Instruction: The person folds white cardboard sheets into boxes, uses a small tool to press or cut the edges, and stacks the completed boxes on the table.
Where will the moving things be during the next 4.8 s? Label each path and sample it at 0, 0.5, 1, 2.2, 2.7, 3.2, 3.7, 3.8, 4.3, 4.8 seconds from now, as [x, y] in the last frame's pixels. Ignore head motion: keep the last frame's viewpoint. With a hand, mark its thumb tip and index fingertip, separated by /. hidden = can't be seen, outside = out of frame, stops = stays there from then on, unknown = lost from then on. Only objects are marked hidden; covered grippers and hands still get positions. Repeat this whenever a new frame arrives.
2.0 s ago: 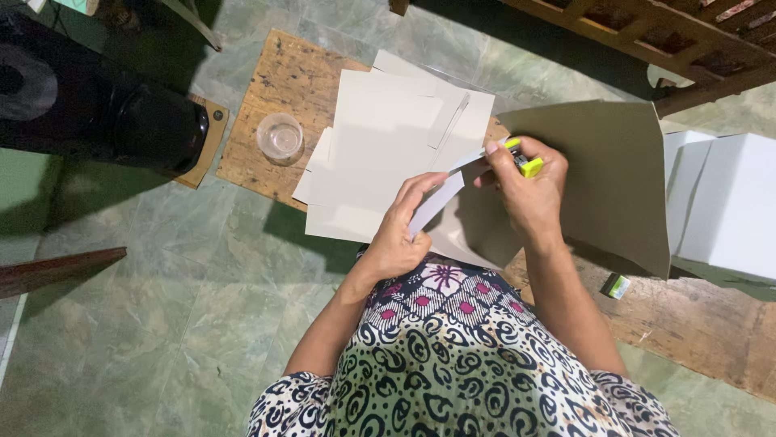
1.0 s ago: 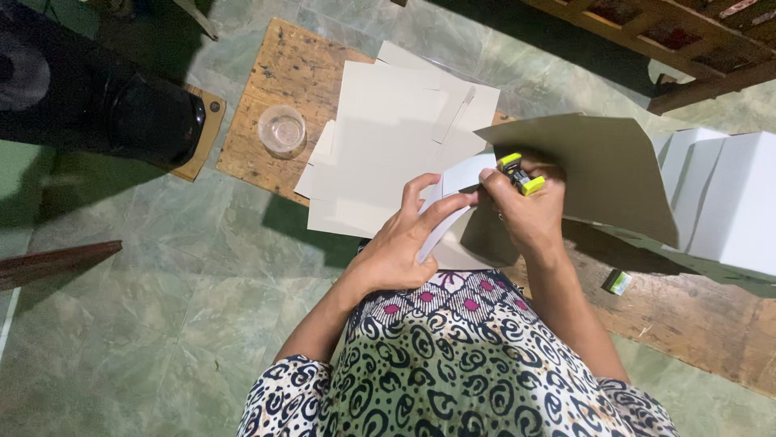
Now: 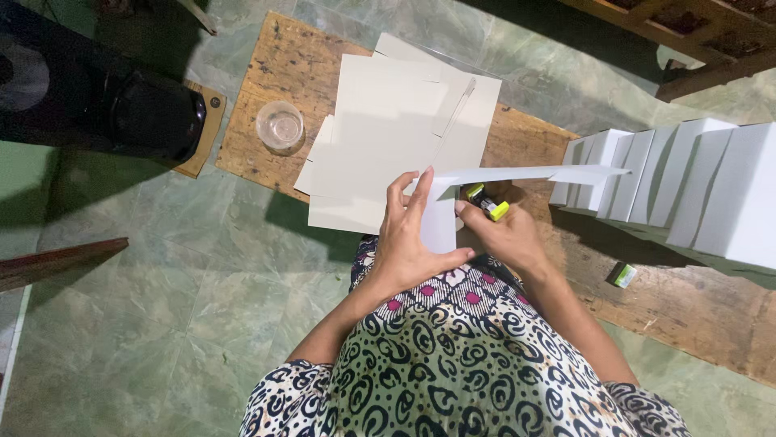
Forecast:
white cardboard box with hinged lid: [467, 206] [464, 221] [470, 220] [462, 211] [469, 214] [473, 215] [474, 212] [474, 212] [466, 207] [435, 171]
small lime-green stapler: [486, 203] [510, 213] [538, 214] [494, 207] [484, 233] [484, 233] [483, 229] [483, 229] [478, 210] [430, 198]
left hand: [469, 257]/[427, 167] [449, 218]/[450, 190] [446, 214]/[450, 200] [429, 203]/[435, 197] [443, 213]/[446, 205] [448, 216]/[452, 207] [450, 218]/[452, 209] [451, 218]/[453, 210] [444, 211]/[449, 191] [436, 126]/[448, 111]
right hand: [460, 207]/[459, 207] [473, 213]/[474, 213] [503, 202]/[501, 198] [490, 217]/[483, 214] [477, 243]/[466, 223] [464, 247]/[467, 225] [461, 239]/[471, 223] [461, 239]/[467, 220] [460, 220]/[471, 215] [415, 221]/[434, 204]

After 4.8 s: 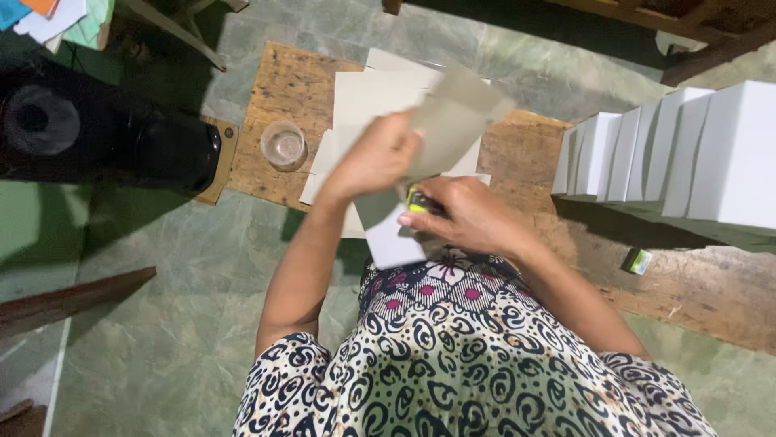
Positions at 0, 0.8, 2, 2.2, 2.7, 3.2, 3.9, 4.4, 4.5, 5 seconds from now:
white cardboard box with hinged lid: [424, 176] [480, 162] [439, 145] [445, 163] [454, 179] [457, 175] [408, 178] [404, 184] [404, 182] [393, 174]
small lime-green stapler: [422, 202] [626, 138] [582, 157] [609, 161] [566, 201] [561, 188] [527, 229] [532, 228] [530, 230] [519, 227]
left hand: [421, 133]/[433, 118] [414, 115]/[429, 101] [403, 62]/[401, 52] [446, 86]/[445, 68] [472, 123]/[462, 91] [450, 199]/[448, 198] [466, 224]/[477, 205] [467, 235]/[475, 221] [465, 237]/[470, 227] [464, 230]/[467, 221]
right hand: [408, 224]/[427, 208] [618, 152]/[578, 122] [547, 155]/[548, 133] [565, 158]/[572, 128] [522, 205]/[534, 202] [521, 182]/[524, 184] [504, 245]/[496, 237] [507, 245]/[496, 240] [505, 249]/[495, 243] [505, 246]/[501, 213]

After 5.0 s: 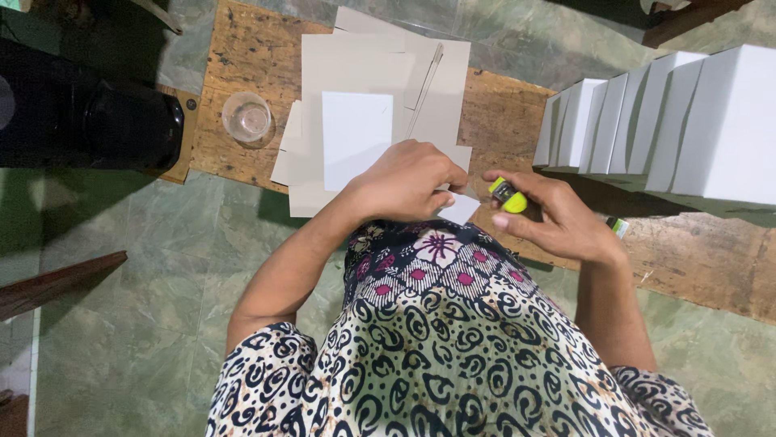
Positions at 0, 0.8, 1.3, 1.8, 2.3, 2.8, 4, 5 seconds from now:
white cardboard box with hinged lid: [370, 146] [398, 119] [420, 109] [404, 111] [454, 160] [455, 137] [456, 167] [459, 156]
small lime-green stapler: [508, 195] [493, 212] [501, 211] [483, 203] [585, 126] [566, 127] [519, 151] [521, 155]
left hand: [450, 202]/[452, 192] [463, 225]/[455, 198] [473, 202]/[473, 192] [464, 188]/[461, 182] [415, 132]/[414, 135] [365, 90]/[401, 79] [431, 94]/[427, 103] [443, 89]/[428, 102]
right hand: [494, 217]/[488, 181] [476, 236]/[486, 202] [484, 231]/[496, 205] [471, 216]/[470, 190] [556, 119]/[535, 113] [533, 125]/[527, 126] [475, 157]/[479, 151] [492, 148]/[499, 142]

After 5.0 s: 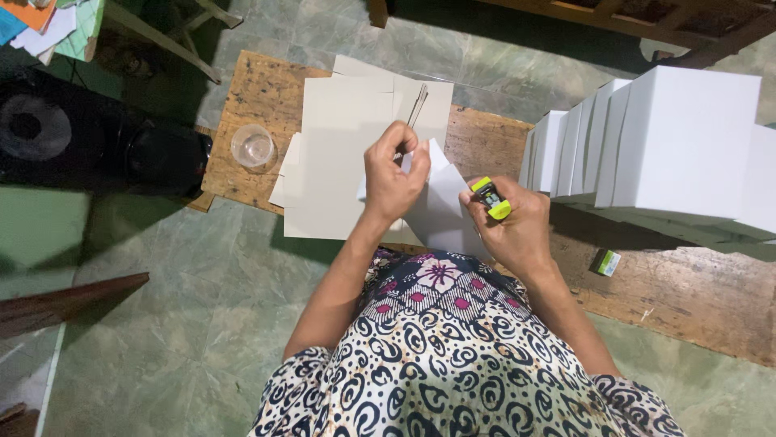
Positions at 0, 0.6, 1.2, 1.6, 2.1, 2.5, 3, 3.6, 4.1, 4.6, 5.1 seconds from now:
white cardboard box with hinged lid: [436, 200] [445, 207] [454, 215] [455, 224] [464, 235] [470, 243] [476, 251] [474, 249] [427, 183] [418, 245] [452, 230]
small lime-green stapler: [490, 199] [501, 203] [523, 196] [524, 200] [508, 196] [510, 215] [519, 219] [514, 211] [547, 194] [504, 184] [548, 188]
left hand: [421, 144]/[408, 155] [472, 162]/[452, 163] [485, 183]/[489, 120] [462, 163]/[473, 149] [459, 170]/[480, 170] [474, 184]/[492, 182] [493, 198]/[506, 192] [486, 195]/[500, 189] [326, 135]/[356, 128] [332, 119]/[369, 139] [408, 213]/[411, 171]
right hand: [464, 193]/[471, 188] [469, 197]/[477, 173] [481, 190]/[491, 163] [479, 194]/[487, 173] [502, 213]/[493, 178] [498, 228]/[487, 198] [498, 234]/[495, 215] [490, 216]/[490, 200] [515, 182]/[515, 181] [484, 185]/[480, 168] [516, 196]/[519, 173]

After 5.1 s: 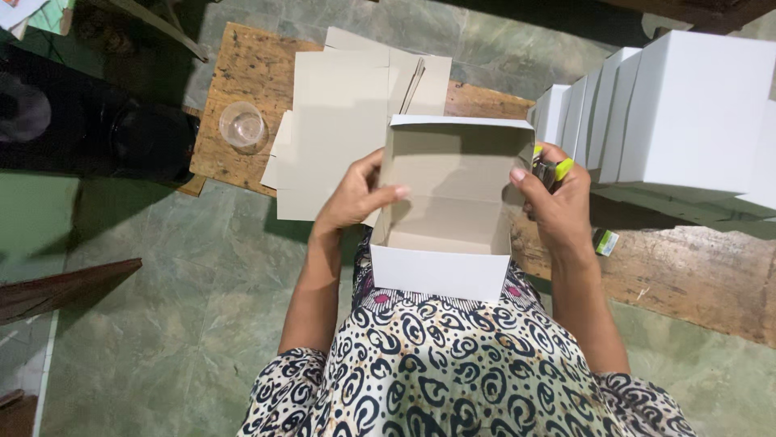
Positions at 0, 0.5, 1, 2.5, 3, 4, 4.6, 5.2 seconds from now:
white cardboard box with hinged lid: [449, 209] [445, 218] [451, 221] [456, 247] [447, 245] [450, 217] [453, 210] [463, 233]
small lime-green stapler: [549, 165] [553, 204] [565, 209] [575, 251] [560, 268] [519, 238] [520, 219] [543, 237]
left hand: [403, 191]/[406, 147] [382, 198]/[393, 178] [377, 195]/[397, 178] [368, 206]/[392, 194] [370, 256]/[371, 174] [441, 193]/[438, 175] [470, 215]/[445, 122] [452, 288]/[477, 202]
right hand: [516, 174]/[520, 150] [525, 214]/[528, 171] [530, 207]/[529, 180] [525, 261]/[523, 209] [520, 305]/[520, 236] [470, 256]/[498, 193] [467, 216]/[504, 166] [485, 270]/[502, 189]

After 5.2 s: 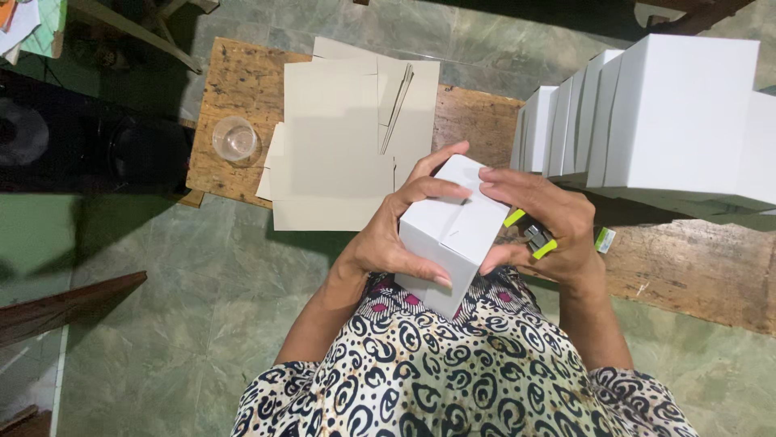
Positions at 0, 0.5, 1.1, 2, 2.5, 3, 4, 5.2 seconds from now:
white cardboard box with hinged lid: [451, 233] [435, 226] [396, 177] [480, 130] [467, 112] outside [746, 91] [738, 103]
small lime-green stapler: [531, 233] [494, 226] [457, 187] [481, 155] [481, 154] outside [759, 136] [612, 176]
left hand: [444, 288]/[462, 202] [440, 252]/[440, 189] [373, 148]/[379, 128] [430, 170]/[431, 163] [404, 195]/[407, 189] [493, 136]/[497, 118] [626, 68]/[599, 46] [623, 30]/[613, 42]
right hand: [476, 269]/[488, 187] [452, 274]/[482, 167] [426, 203]/[452, 148] [453, 161]/[501, 132] [448, 160]/[509, 115] outside [724, 120]/outside [598, 168]/[623, 153]

